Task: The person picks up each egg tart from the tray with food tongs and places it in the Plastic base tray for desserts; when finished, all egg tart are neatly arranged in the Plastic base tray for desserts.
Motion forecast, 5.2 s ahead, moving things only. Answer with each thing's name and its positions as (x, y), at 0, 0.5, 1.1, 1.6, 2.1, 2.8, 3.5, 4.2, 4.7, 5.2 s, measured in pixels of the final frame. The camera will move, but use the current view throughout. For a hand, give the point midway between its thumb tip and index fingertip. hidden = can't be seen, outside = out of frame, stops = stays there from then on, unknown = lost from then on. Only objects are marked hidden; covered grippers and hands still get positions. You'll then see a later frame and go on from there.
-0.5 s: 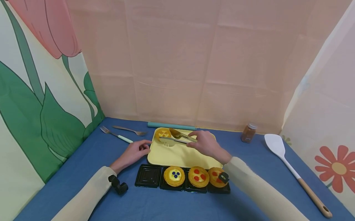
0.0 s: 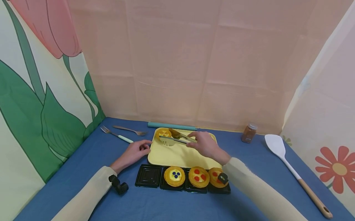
metal food tongs: (180, 138) (180, 139) (181, 139) (184, 143) (185, 149) (178, 165) (174, 171) (180, 167) (203, 159) (239, 156)
egg tart with yellow fruit pieces: (164, 134) (164, 135) (164, 135) (164, 138) (163, 142) (152, 158) (148, 169) (151, 170) stops
right hand: (185, 142) (185, 142) (186, 143) (190, 148) (192, 154) (187, 171) (183, 176) (188, 171) (210, 166) (244, 164)

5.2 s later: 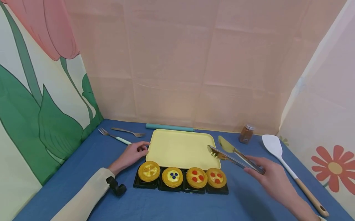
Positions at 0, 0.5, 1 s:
metal food tongs: (236, 156) (243, 153) (241, 152)
right hand: (241, 164) (248, 160) (247, 159)

